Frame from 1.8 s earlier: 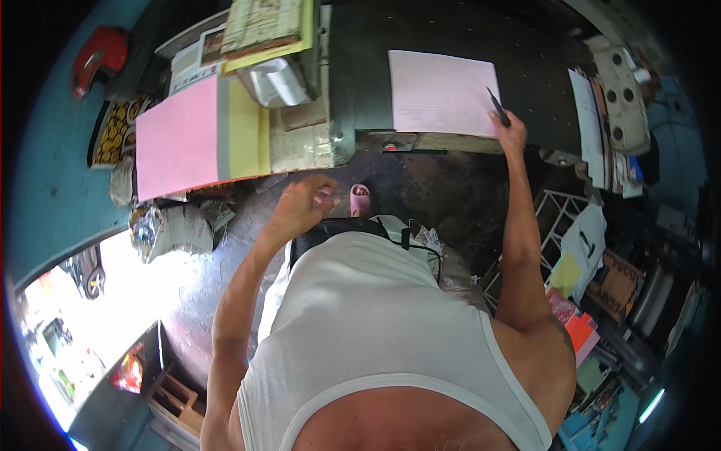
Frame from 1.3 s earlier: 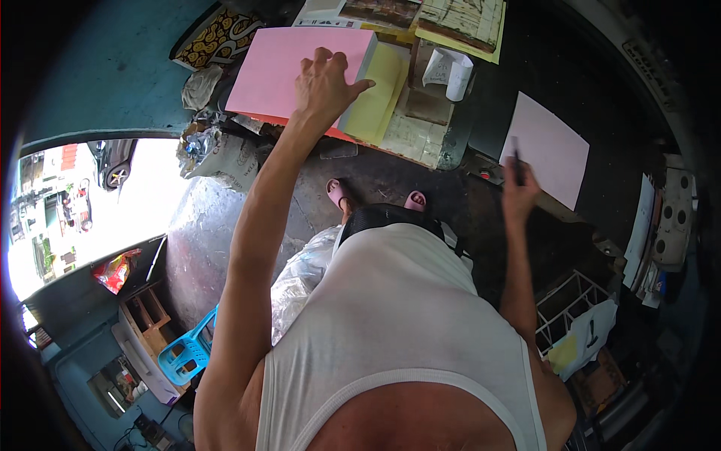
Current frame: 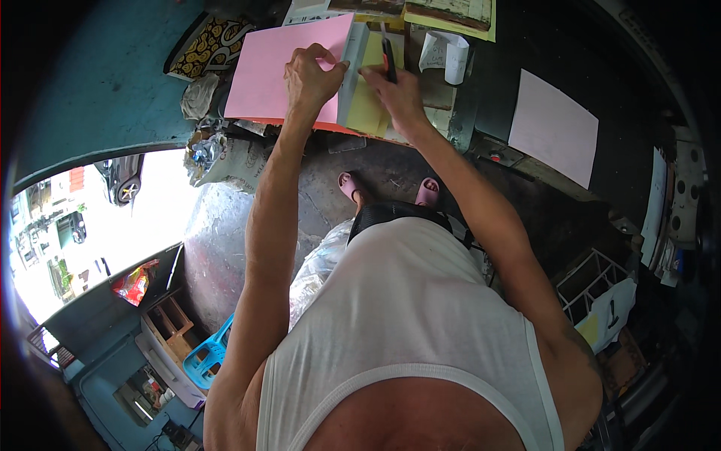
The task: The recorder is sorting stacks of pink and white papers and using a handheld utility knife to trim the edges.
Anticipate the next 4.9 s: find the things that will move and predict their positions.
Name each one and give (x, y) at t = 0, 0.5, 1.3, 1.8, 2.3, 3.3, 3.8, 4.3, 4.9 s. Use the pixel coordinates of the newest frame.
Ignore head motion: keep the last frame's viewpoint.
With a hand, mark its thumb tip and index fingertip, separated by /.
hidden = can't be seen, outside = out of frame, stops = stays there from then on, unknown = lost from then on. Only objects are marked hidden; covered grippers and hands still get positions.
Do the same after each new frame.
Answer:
utility knife: (389, 56) (375, 38) (374, 39) (374, 39) (375, 38) (374, 42) (375, 42) (374, 42) (382, 106)
right hand: (362, 70)/(365, 78) (349, 56)/(350, 59) (348, 54)/(348, 56) (349, 54)/(350, 59) (348, 57)/(347, 60) (346, 59)/(343, 59) (347, 59)/(342, 57) (348, 61)/(342, 58) (399, 113)/(397, 114)

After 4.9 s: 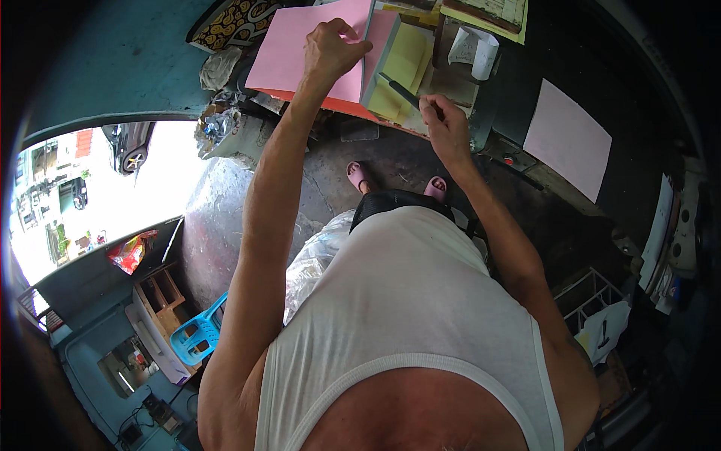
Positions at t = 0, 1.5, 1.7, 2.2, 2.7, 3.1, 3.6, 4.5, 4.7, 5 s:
utility knife: (406, 94) (368, 114) (334, 107) (255, 102) (404, 90) (398, 94) (547, 220) (593, 208) (596, 193) (483, 131)
pink paper pad: (306, 51) (330, 54) (330, 54) (330, 54) (327, 53) (333, 61) (439, 161) (564, 141) (568, 139) (572, 142)
left hand: (368, 45)/(351, 36) (281, 90)/(291, 74) (255, 90)/(261, 74) (227, 97)/(228, 82) (255, 90)/(258, 79) (258, 93)/(259, 90) (330, 163)/(345, 161) (443, 129)/(448, 121) (385, 54)/(374, 35) (381, 56)/(361, 38)
right hand: (421, 102)/(419, 103) (381, 126)/(375, 112) (341, 117)/(339, 103) (261, 106)/(259, 99) (387, 92)/(399, 95) (371, 106)/(375, 111) (509, 221)/(513, 233) (587, 198)/(592, 201) (589, 183)/(590, 193) (476, 128)/(483, 132)

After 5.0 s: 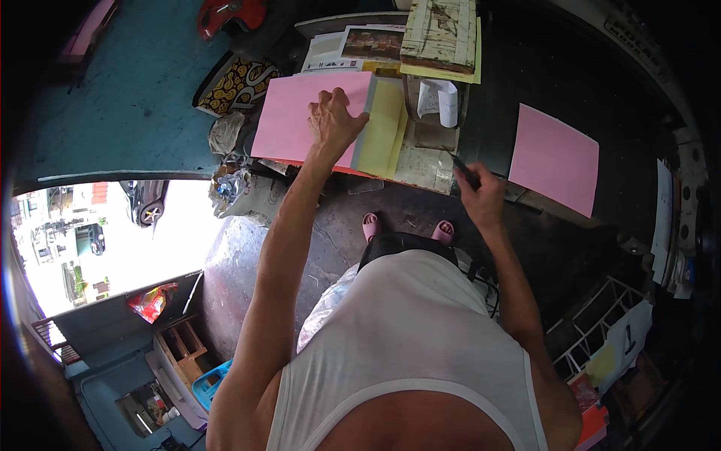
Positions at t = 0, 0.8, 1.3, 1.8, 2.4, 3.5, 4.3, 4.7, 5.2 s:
utility knife: (465, 173) (455, 178) (431, 180) (382, 115) (373, 105) (375, 102) (367, 107) (359, 106) (371, 108)
left hand: (364, 116)/(344, 102) (354, 111)/(339, 102) (349, 107)/(338, 98) (343, 105)/(334, 77) (343, 105)/(334, 83) (342, 106)/(334, 86) (341, 95)/(327, 93) (332, 96)/(325, 95) (331, 97)/(323, 95)
right hand: (458, 171)/(465, 174) (445, 180)/(452, 184) (422, 186)/(429, 185) (367, 134)/(364, 122) (356, 121)/(354, 117) (356, 117)/(355, 115) (350, 128)/(341, 120) (344, 128)/(337, 119) (350, 127)/(350, 119)

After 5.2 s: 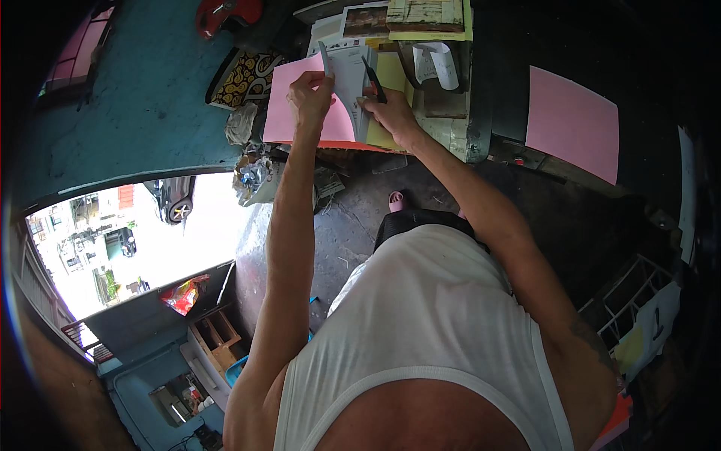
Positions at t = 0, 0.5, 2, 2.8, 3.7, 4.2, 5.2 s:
utility knife: (374, 81) (364, 76) (378, 145) (379, 154) (401, 136) (391, 128) (380, 146)
left hand: (332, 75)/(326, 75) (336, 76)/(329, 74) (307, 88)/(280, 72) (327, 126)/(331, 103) (377, 96)/(352, 71) (355, 92)/(338, 75) (358, 92)/(341, 72)
right hand: (355, 103)/(355, 95) (347, 94)/(345, 96) (387, 152)/(384, 141) (384, 167)/(375, 160) (414, 152)/(412, 142) (404, 138)/(401, 131) (395, 160)/(394, 151)

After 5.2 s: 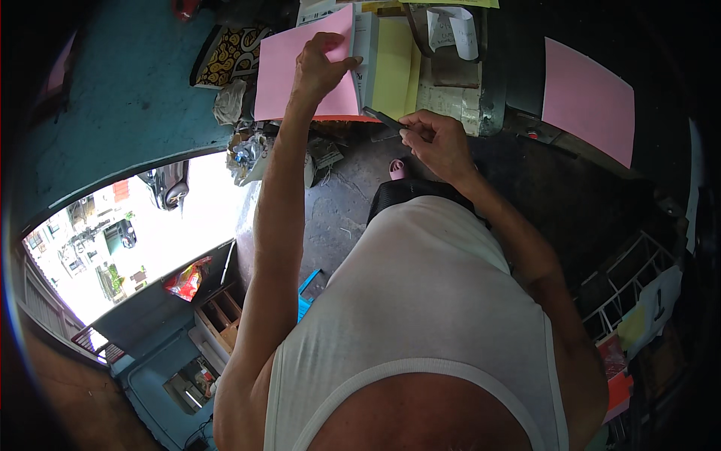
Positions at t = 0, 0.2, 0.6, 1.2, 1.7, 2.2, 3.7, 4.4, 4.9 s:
utility knife: (386, 120) (385, 122) (377, 132) (345, 127) (281, 126) (351, 146) hidden (642, 158) (603, 146)
pink paper pad: (303, 68) (302, 68) (317, 68) (317, 68) (317, 68) (317, 68) (616, 140) (584, 100) (590, 102)
left hand: (358, 60)/(338, 40) (359, 60)/(339, 38) (335, 75)/(321, 55) (264, 121)/(260, 106) (235, 137)/(230, 123) (300, 123)/(292, 96) (588, 84)/(592, 74) (492, 169)/(497, 158) (382, 59)/(347, 41)
right hand: (405, 134)/(402, 124) (401, 136)/(399, 126) (386, 146)/(384, 134) (346, 133)/(345, 126) (280, 129)/(280, 125) (357, 154)/(357, 149) (686, 172)/(685, 193) (630, 163)/(635, 156) (588, 138)/(601, 137)

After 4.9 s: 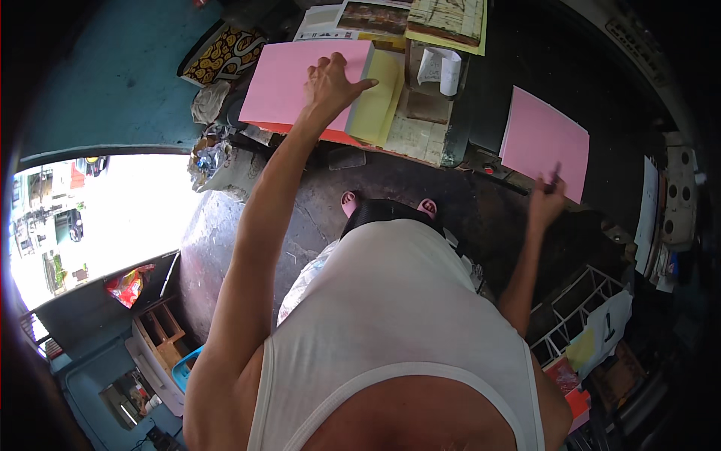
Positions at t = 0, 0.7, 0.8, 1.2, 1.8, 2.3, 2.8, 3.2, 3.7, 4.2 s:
utility knife: (553, 180) (441, 148) (441, 148) (423, 146) (417, 135) (371, 127) (365, 137) (365, 141) (339, 145) (285, 131)
left hand: (369, 85)/(342, 63) (355, 78)/(337, 67) (355, 77)/(338, 65) (359, 80)/(341, 63) (351, 75)/(337, 64) (345, 72)/(329, 61) (312, 103)/(311, 84) (272, 117)/(268, 97) (236, 136)/(233, 119) (235, 160)/(229, 143)
right hand: (540, 173)/(552, 173) (429, 154)/(434, 146) (428, 155)/(434, 147) (412, 154)/(418, 146) (412, 145)/(415, 138) (382, 131)/(374, 124) (378, 140)/(368, 134) (373, 153)/(366, 141) (339, 149)/(337, 135) (284, 132)/(284, 121)

